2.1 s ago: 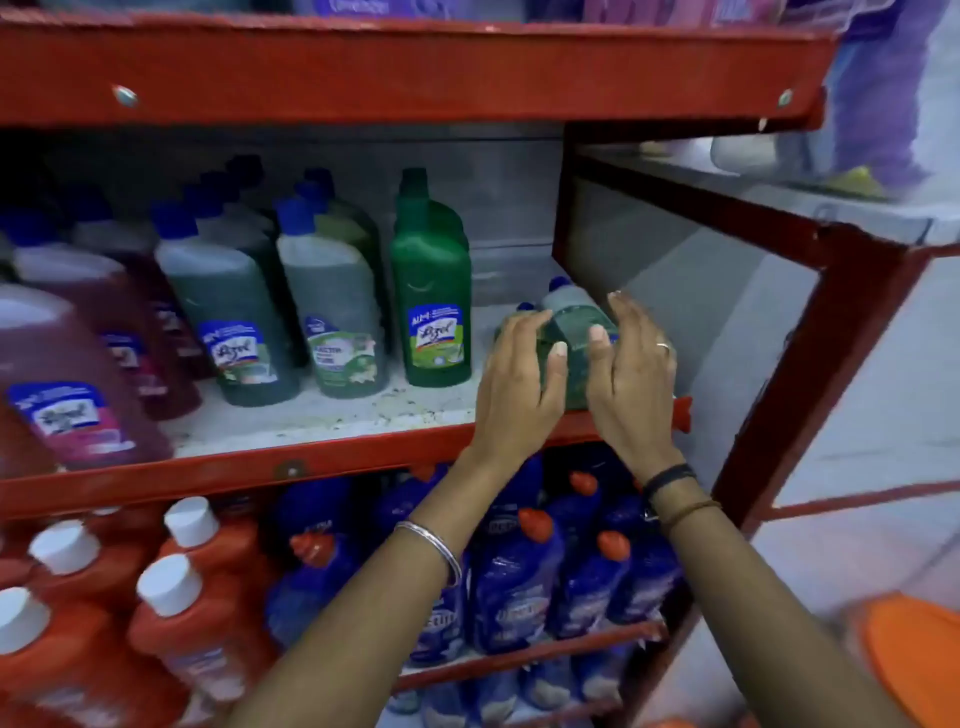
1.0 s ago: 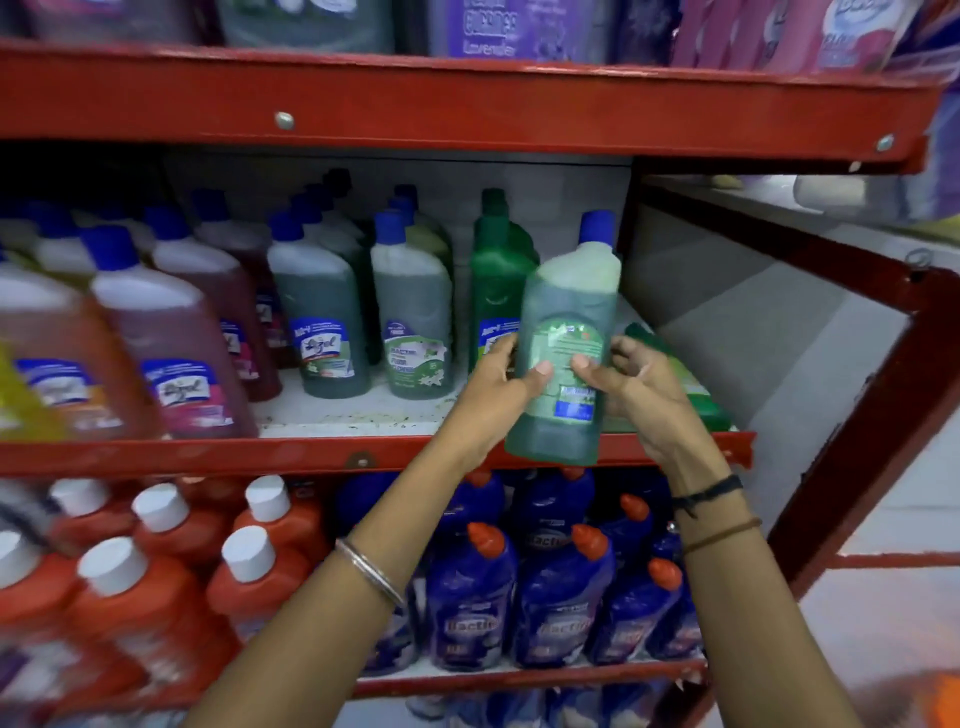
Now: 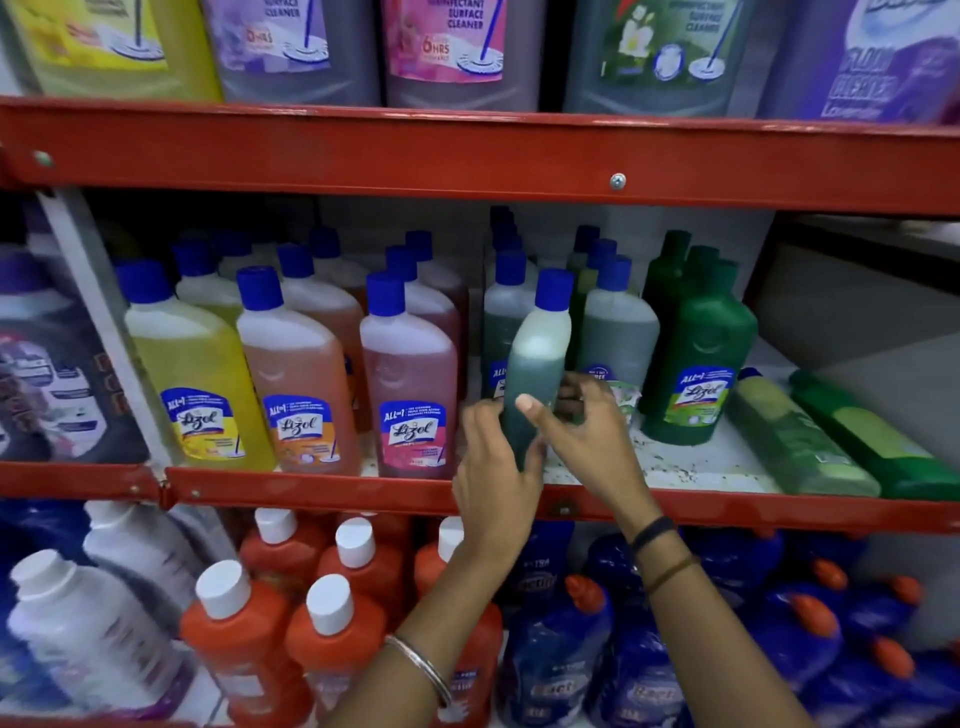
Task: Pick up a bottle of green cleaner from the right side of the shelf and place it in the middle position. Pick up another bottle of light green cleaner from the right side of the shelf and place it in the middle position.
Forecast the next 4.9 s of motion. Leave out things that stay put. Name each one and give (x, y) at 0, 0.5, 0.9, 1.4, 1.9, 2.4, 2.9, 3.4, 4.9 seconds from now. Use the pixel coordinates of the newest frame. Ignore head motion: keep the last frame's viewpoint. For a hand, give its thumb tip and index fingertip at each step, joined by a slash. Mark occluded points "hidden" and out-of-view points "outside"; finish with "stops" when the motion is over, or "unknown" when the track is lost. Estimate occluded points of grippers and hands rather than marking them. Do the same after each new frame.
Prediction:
light green Bactin bottle with blue cap: (799, 437) (799, 437) (799, 437) (799, 437) (795, 424) (827, 405) (669, 371) (644, 379) (618, 382)
left hand: (540, 433)/(508, 406) (522, 450)/(481, 382) (509, 461)/(474, 386) (663, 412)/(665, 367) (812, 430)/(762, 435) (824, 436)/(795, 408) (656, 438)/(629, 376) (642, 455)/(605, 427) (768, 422)/(760, 397)
right hand: (517, 395)/(545, 377) (522, 435)/(543, 406) (532, 418)/(537, 395) (721, 399)/(723, 391) (837, 437)/(842, 452) (833, 404)/(824, 397) (666, 421)/(678, 374) (617, 409)/(648, 395) (773, 391)/(772, 382)

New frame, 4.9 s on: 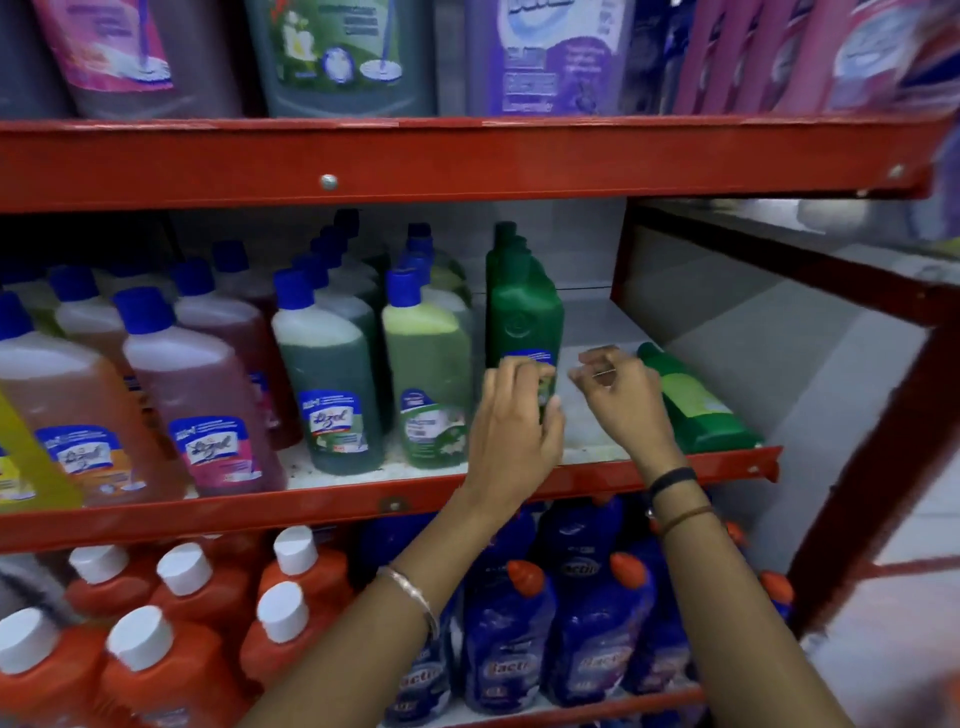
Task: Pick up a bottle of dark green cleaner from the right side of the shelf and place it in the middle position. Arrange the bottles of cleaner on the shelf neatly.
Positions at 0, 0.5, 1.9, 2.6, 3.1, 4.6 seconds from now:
dark green Lizol bottle with green cap: (696, 401) (686, 400) (551, 360) (537, 368) (547, 374) (549, 380)
left hand: (551, 398)/(547, 375) (691, 392)/(653, 389) (537, 433)/(532, 422) (509, 441)/(490, 370) (516, 473)/(502, 381) (282, 438)/(298, 387)
right hand: (574, 368)/(579, 360) (691, 393)/(706, 405) (518, 394)/(546, 391) (576, 389)/(556, 381) (582, 399)/(558, 403) (344, 466)/(367, 414)

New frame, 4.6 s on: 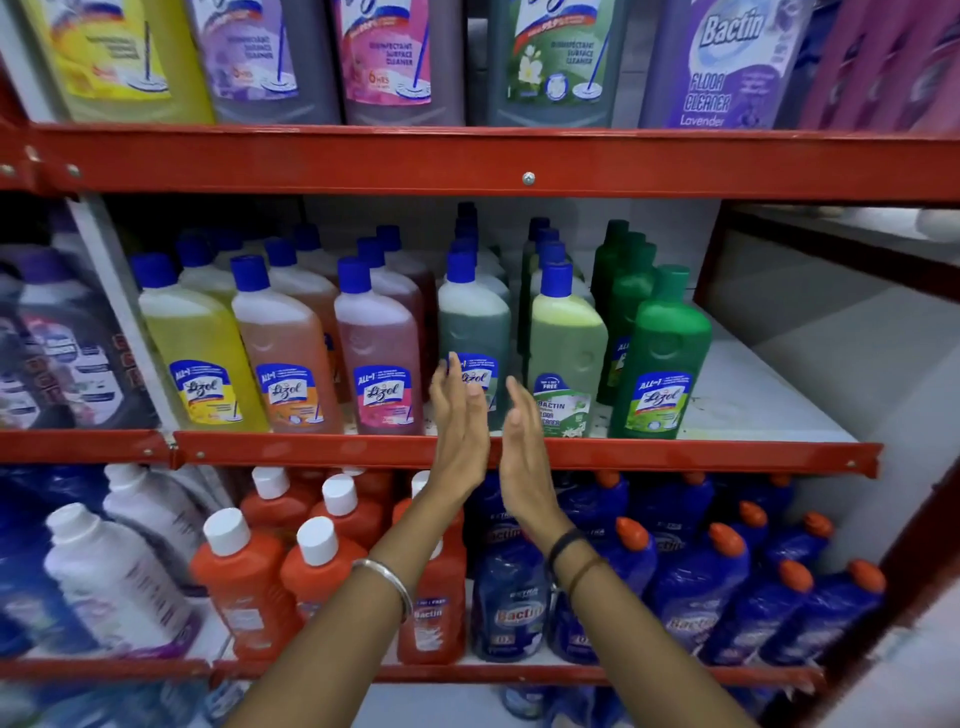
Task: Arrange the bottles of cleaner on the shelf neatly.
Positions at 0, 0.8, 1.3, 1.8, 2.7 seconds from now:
left hand: (473, 381)/(454, 349) (438, 387)/(425, 345) (353, 385)/(357, 369) (328, 406)/(333, 368) (146, 385)/(160, 368)
right hand: (517, 408)/(508, 376) (518, 370)/(513, 363) (434, 402)/(426, 385) (393, 400)/(400, 386) (198, 403)/(232, 373)

